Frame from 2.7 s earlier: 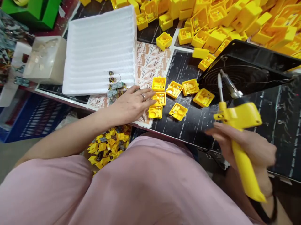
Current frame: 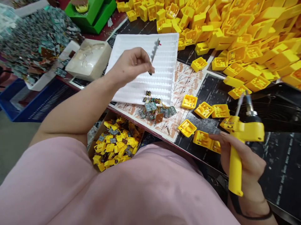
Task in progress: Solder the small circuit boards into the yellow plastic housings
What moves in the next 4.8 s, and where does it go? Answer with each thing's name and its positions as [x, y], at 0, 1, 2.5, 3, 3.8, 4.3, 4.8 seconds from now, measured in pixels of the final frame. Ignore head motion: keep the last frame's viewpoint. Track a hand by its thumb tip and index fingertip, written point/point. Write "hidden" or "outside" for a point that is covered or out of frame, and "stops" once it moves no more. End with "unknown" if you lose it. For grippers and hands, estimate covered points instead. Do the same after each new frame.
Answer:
yellow soldering gun: [241, 136] [274, 151] hidden [230, 160] [246, 160] [238, 158] hidden
yellow plastic housing: [216, 146] [231, 148] stops
small circuit board with wires: [155, 50] [215, 146] hidden hidden hidden hidden hidden
left hand: [155, 71]/[151, 70] [196, 145]/[205, 135] [182, 124]/[179, 125] [181, 125]/[178, 124] [183, 124]/[181, 121] [183, 120]/[175, 119] [182, 129]/[179, 131]
right hand: [217, 138]/[224, 130] [211, 146]/[221, 143] unknown

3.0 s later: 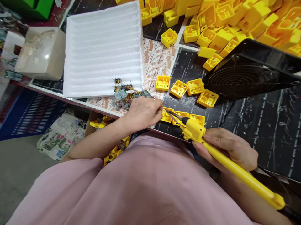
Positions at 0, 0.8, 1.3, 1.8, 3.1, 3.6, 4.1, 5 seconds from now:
yellow soldering gun: [200, 134] [214, 131] [208, 131] hidden [212, 132] [215, 115] [204, 105] [188, 81]
yellow plastic housing: [163, 83] [163, 83] [163, 83] [163, 83] [163, 83] [163, 83] [167, 83] [170, 103]
yellow plastic housing: [179, 89] [179, 89] [179, 89] [179, 89] [179, 89] [179, 89] [179, 89] [179, 96]
left hand: [158, 110]/[157, 110] [159, 109]/[159, 106] [157, 105]/[152, 105] [157, 114]/[156, 117] [156, 114]/[152, 115] [162, 122]/[166, 109] [164, 91]/[166, 77] [128, 77]/[128, 78]
right hand: [194, 139]/[201, 137] [206, 141]/[219, 132] [204, 137]/[223, 126] unknown

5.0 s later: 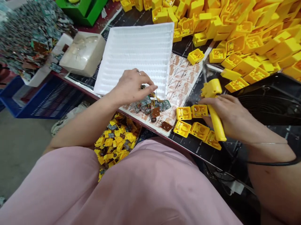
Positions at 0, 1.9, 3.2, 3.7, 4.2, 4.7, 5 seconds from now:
yellow soldering gun: [212, 99] hidden [250, 133] [202, 109] [223, 109] [235, 146] [225, 142]
yellow plastic housing: [200, 111] [209, 121] stops
left hand: [157, 86]/[154, 86] [184, 108]/[183, 109] [178, 93]/[170, 94] [179, 103]/[172, 103] [181, 108]/[181, 110] stops

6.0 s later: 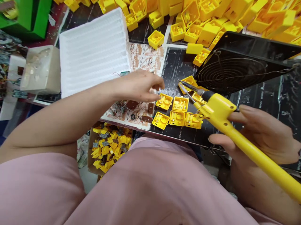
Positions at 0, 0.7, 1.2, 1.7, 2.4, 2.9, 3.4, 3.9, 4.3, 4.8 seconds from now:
yellow soldering gun: [221, 114] [197, 96] [210, 99] [212, 117] [205, 115] [206, 103] [190, 100] [172, 98] [174, 104] [181, 119]
yellow plastic housing: [164, 101] [116, 131] hidden hidden hidden hidden hidden hidden hidden hidden
yellow plastic housing: [160, 121] [94, 152] hidden hidden hidden hidden hidden hidden hidden hidden
yellow plastic housing: [177, 118] [177, 118] [177, 118] [162, 118] [163, 124] [160, 117] stops
yellow plastic housing: [181, 104] [181, 104] [181, 104] [165, 110] [167, 106] [161, 103] stops
yellow plastic housing: [187, 84] [187, 84] [187, 84] [187, 84] [179, 109] [176, 106] stops
yellow plastic housing: [193, 120] [193, 120] [193, 120] [189, 121] [180, 126] [174, 120] stops
small green circuit board: [125, 74] [125, 74] [125, 74] [125, 74] [125, 74] [124, 76] [82, 47] [149, 115] [149, 118] hidden
left hand: [156, 102]/[161, 94] [101, 154]/[119, 124] [154, 124]/[156, 116] [173, 118]/[181, 96] [166, 117]/[172, 104] [131, 83]/[131, 70] [70, 33]/[81, 41] [145, 117]/[149, 116] [147, 108]/[154, 106] [148, 115]/[151, 115]
right hand: [207, 134]/[237, 110] [195, 113]/[183, 107] [196, 116]/[188, 108] [190, 127]/[192, 123] [181, 134]/[183, 125] [177, 125]/[181, 109] [174, 117]/[171, 107] [155, 113]/[160, 106] [157, 119]/[156, 117] unknown

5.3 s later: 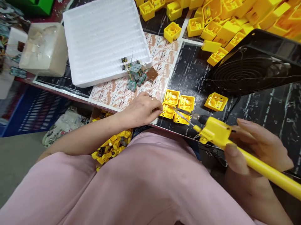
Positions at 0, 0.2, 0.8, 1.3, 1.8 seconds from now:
yellow soldering gun: [202, 129] [204, 135] [194, 134] [197, 135] [206, 133]

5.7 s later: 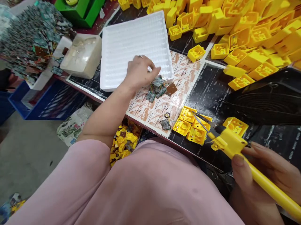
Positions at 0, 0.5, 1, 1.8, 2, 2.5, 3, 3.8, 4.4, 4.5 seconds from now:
yellow soldering gun: hidden [240, 142] [224, 139] [233, 137] [233, 138] [233, 140] [233, 143] [248, 143] [229, 142] [225, 142]
left hand: [159, 68]/[152, 71] [178, 92]/[172, 94] [182, 107]/[179, 108] [182, 108]/[179, 109] [184, 106]/[181, 105] [176, 98]/[169, 99] [179, 110]/[182, 112] [184, 111]/[182, 113] stops

